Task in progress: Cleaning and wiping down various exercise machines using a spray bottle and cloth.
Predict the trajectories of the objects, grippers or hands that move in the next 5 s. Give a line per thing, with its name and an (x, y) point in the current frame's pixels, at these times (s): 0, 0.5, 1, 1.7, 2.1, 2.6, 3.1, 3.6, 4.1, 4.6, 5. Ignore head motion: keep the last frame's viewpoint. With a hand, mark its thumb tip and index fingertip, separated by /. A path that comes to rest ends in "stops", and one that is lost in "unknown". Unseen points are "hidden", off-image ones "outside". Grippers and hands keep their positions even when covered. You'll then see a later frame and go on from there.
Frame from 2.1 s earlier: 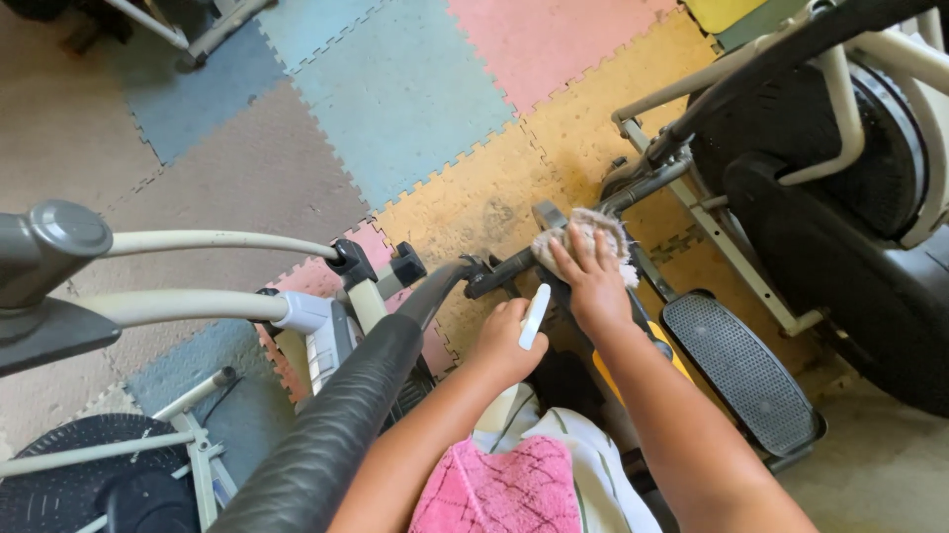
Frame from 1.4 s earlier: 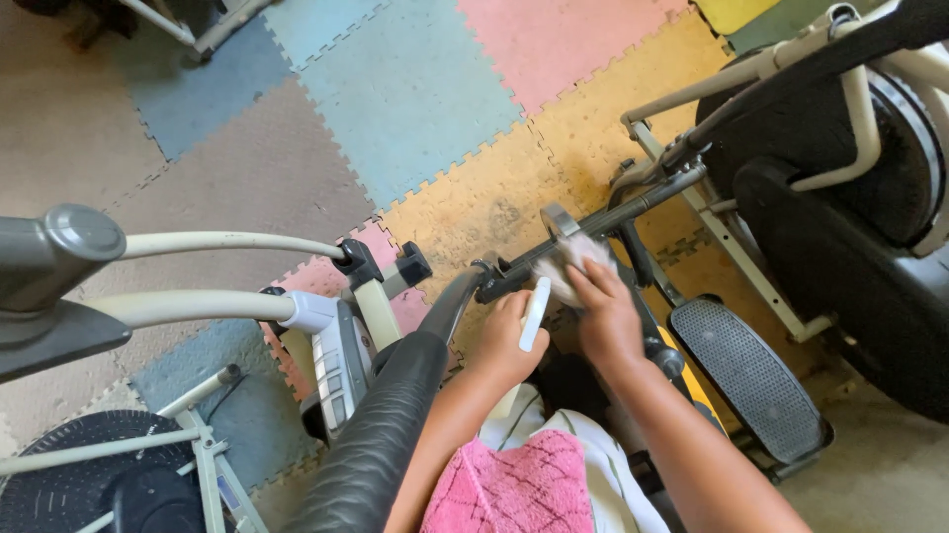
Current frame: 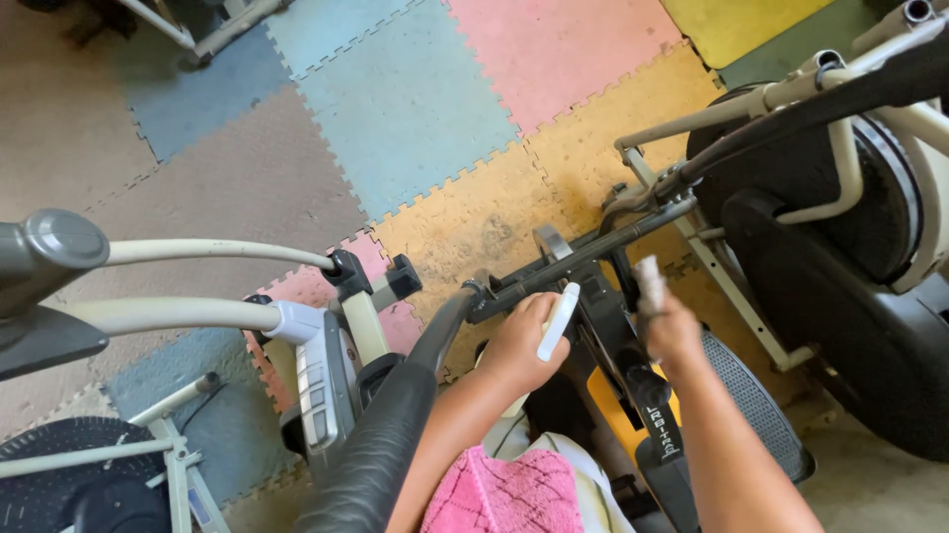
white spray bottle with yellowish liquid: (540, 355) (541, 354) (518, 360) (496, 363) (450, 356) (429, 348) (425, 322) (396, 356) (342, 387) (304, 450) (263, 481)
beige cleaning cloth: (649, 289) (662, 219) (603, 268) (579, 293) (499, 212) (483, 216) (452, 186) (370, 201) (165, 116) (264, 103) (258, 149)
left hand: (562, 338)/(560, 297) (563, 334)/(561, 296) (535, 340)/(528, 303) (515, 339)/(505, 302) (460, 327)/(454, 298) (436, 319)/(432, 296) (428, 295)/(415, 263) (397, 317)/(361, 271) (335, 346)/(268, 289) (300, 411)/(216, 331) (243, 447)/(134, 367)
right hand: (658, 304)/(655, 275) (630, 257)/(663, 213) (613, 310)/(600, 262) (570, 330)/(573, 290) (518, 260)/(498, 213) (505, 256)/(488, 216) (421, 227)/(428, 187) (392, 202)/(344, 163) (284, 250)/(137, 120) (321, 206)/(185, 65) (308, 258)/(233, 150)

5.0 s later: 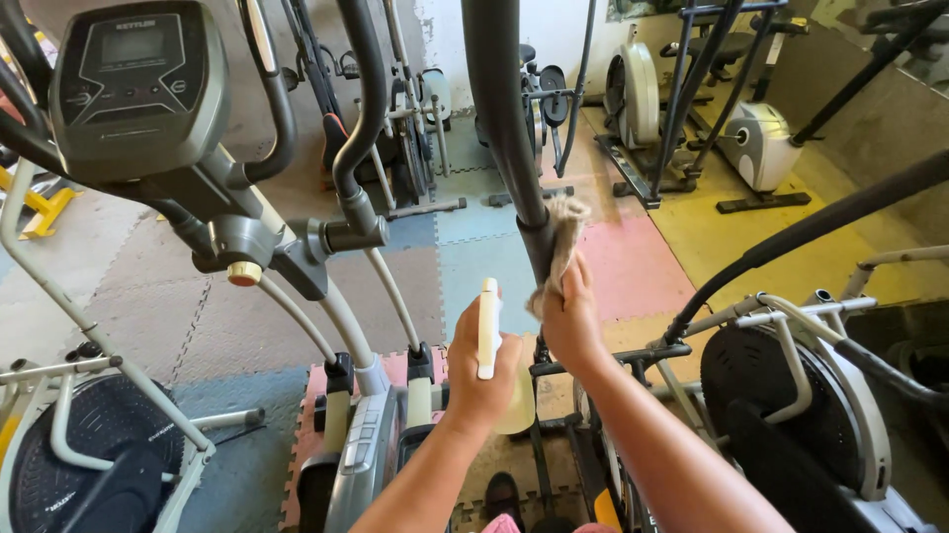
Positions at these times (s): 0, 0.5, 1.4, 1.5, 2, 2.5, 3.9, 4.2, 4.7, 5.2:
white spray bottle with yellowish liquid: (500, 364) (490, 386) (448, 416) (448, 419) (436, 420) (395, 399) (376, 396) (359, 340) (364, 256) (360, 229)
beige cleaning cloth: (559, 252) (520, 215) (511, 270) (515, 279) (533, 319) (466, 335) (419, 318) (415, 280) (470, 159) (399, 152)
left hand: (510, 338)/(493, 294) (499, 359)/(475, 309) (466, 383)/(455, 342) (465, 389)/(456, 348) (456, 393)/(455, 357) (410, 370)/(404, 341) (399, 364)/(371, 322) (379, 311)/(356, 274) (386, 233)/(374, 200) (379, 205)/(372, 175)
right hand: (550, 293)/(550, 250) (536, 267)/(526, 199) (517, 316)/(494, 283) (524, 325)/(502, 286) (529, 359)/(524, 314) (479, 359)/(468, 314) (441, 336)/(437, 271) (435, 272)/(421, 234) (465, 175)/(474, 148) (403, 185)/(400, 155)

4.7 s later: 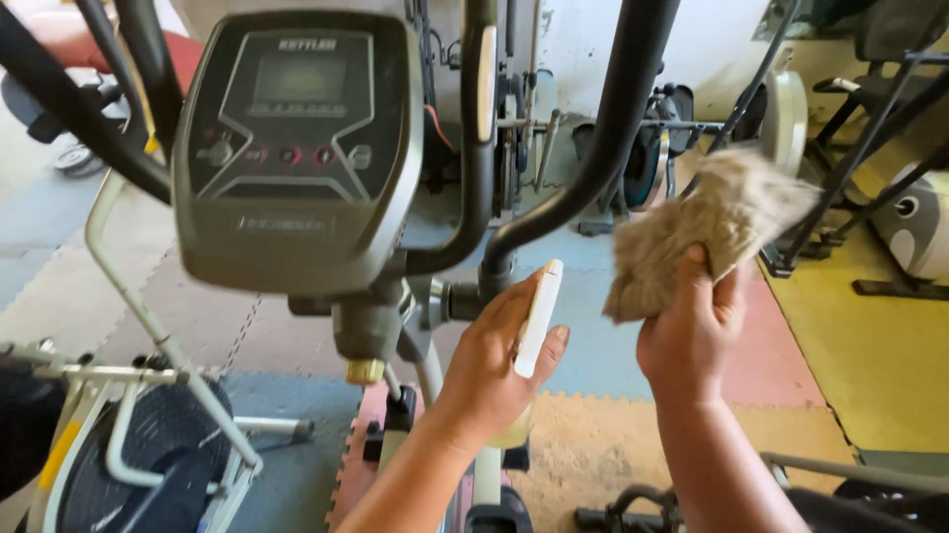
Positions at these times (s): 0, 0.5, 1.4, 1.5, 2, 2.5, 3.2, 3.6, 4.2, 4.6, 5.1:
white spray bottle with yellowish liquid: (526, 360) (529, 324) (542, 302) (541, 304) (551, 319) (515, 359) (464, 393) (449, 398) (448, 407) stops
beige cleaning cloth: (704, 230) (565, 190) (606, 114) (596, 102) (614, 157) (543, 238) (490, 290) (486, 309) (490, 328) (475, 355) (487, 321)
left hand: (563, 332)/(544, 275) (561, 292)/(550, 242) (575, 273)/(560, 223) (573, 274)/(558, 224) (582, 287)/(562, 243) (541, 324)/(521, 282) (479, 356)/(464, 327) (460, 360)/(444, 336) (461, 369)/(443, 345) (455, 370)/(438, 347) (448, 372)/(433, 348)
right hand: (693, 253)/(711, 212) (562, 235)/(568, 197) (609, 165)/(625, 100) (596, 157)/(601, 99) (593, 200)/(597, 160) (525, 269)/(532, 237) (502, 323)/(476, 292) (499, 339)/(482, 312) (497, 352)/(484, 341) (494, 365)/(483, 337) (453, 344)/(452, 308)

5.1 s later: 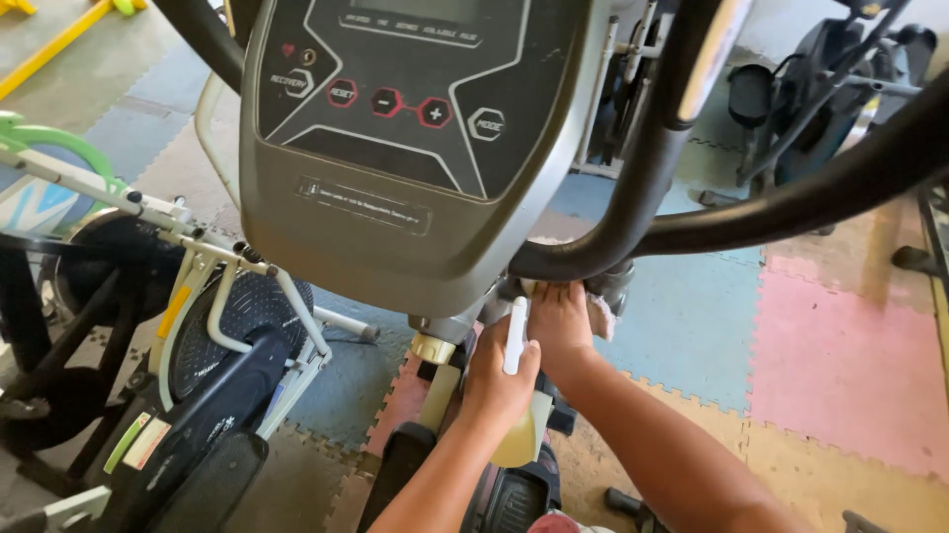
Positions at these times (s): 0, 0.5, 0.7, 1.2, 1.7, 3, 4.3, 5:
beige cleaning cloth: (578, 299) (549, 255) (574, 294) (583, 310) (623, 307) (585, 304) (552, 292) (538, 299)
left hand: (531, 345)/(521, 316) (529, 346)/(516, 315) (532, 346)/(518, 315) (534, 349)/(518, 319) (527, 350)/(514, 320) (539, 363)/(530, 324) (524, 356)/(517, 318) (516, 357)/(510, 323)
right hand: (536, 312)/(545, 274) (517, 290)/(510, 259) (520, 300)/(520, 255) (587, 344)/(563, 315) (607, 319)/(613, 296) (588, 324)/(582, 297) (572, 338)/(555, 298) (532, 347)/(526, 306)

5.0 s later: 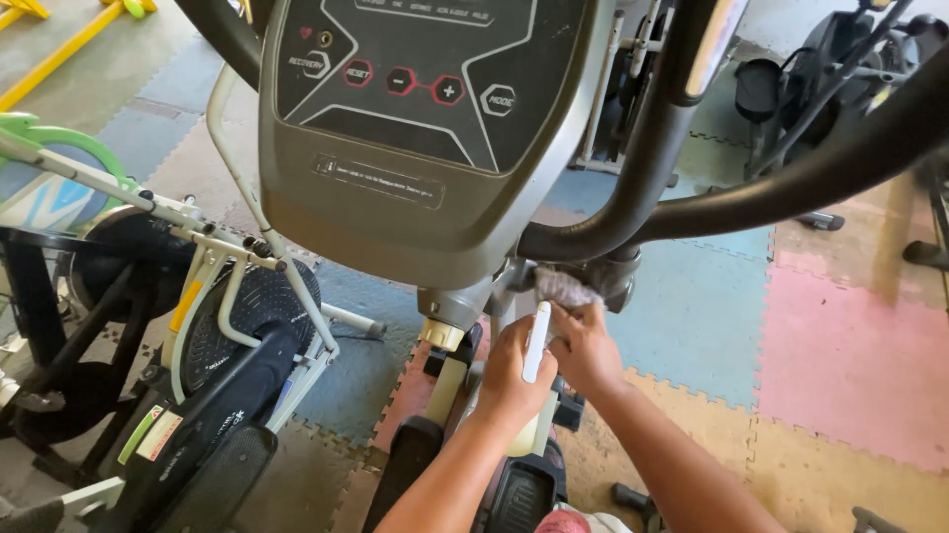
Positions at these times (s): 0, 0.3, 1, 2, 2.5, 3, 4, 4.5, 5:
white spray bottle with yellowish liquid: (529, 379) (527, 376) (524, 375) (555, 395) (551, 396) (539, 383) (535, 387) (609, 421) (690, 514)
beige cleaning cloth: (566, 292) (570, 289) (549, 329) (595, 369) (613, 322) (615, 306) (631, 325) (641, 337) outside
left hand: (545, 351)/(538, 317) (542, 347)/(534, 313) (537, 350)/(530, 313) (574, 368)/(570, 332) (573, 372)/(568, 336) (553, 354)/(545, 321) (548, 361)/(534, 323) (633, 395)/(621, 336) (730, 473)/(713, 395)
right hand: (560, 340)/(554, 298) (561, 317)/(567, 268) (529, 287)/(531, 233) (595, 365)/(584, 354) (643, 311)/(618, 290) (628, 292)/(620, 283) (523, 257)/(513, 224) (652, 345)/(638, 306) (836, 108)/outside

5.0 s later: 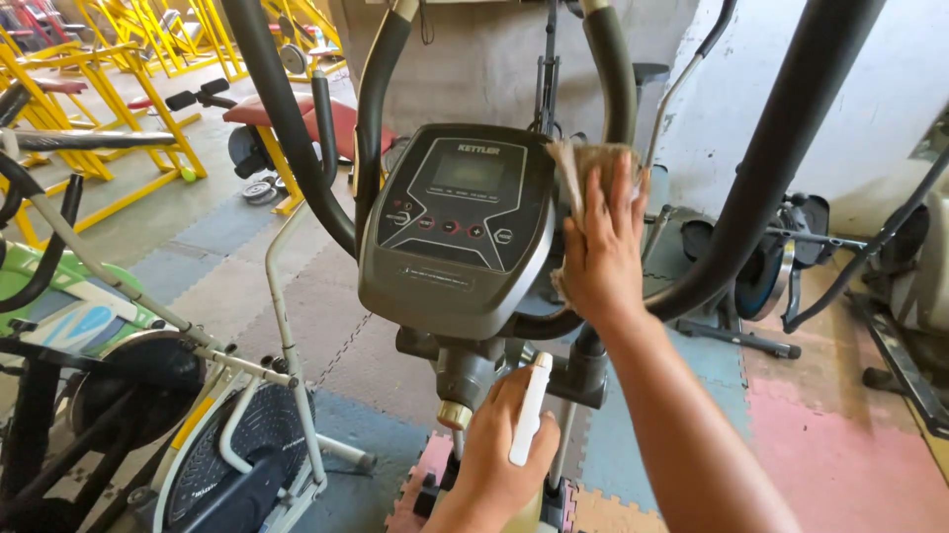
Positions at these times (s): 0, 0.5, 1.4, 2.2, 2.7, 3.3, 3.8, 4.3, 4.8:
white spray bottle with yellowish liquid: (522, 443) (529, 416) (586, 350) (657, 238) (683, 196) (718, 177) (637, 215) (556, 263) (550, 308)
beige cleaning cloth: (596, 185) (578, 275) (641, 219) (675, 126) (690, 107) (734, 41) (691, 178) (638, 173) (596, 185)
left hand: (543, 414)/(532, 367) (558, 384)/(560, 331) (617, 310)/(614, 268) (694, 216)/(676, 160) (718, 155)/(701, 114) (748, 130)/(739, 80) (666, 169)/(650, 119) (584, 212)/(565, 168) (573, 253)/(555, 215)
right hand: (573, 224)/(595, 170) (580, 325)/(586, 279) (624, 250)/(666, 200) (668, 87)/(681, 41) (690, 13)/(670, 51) (717, 12)/outside (671, 175)/(715, 166) (648, 171)/(662, 152) (580, 166)/(580, 127)

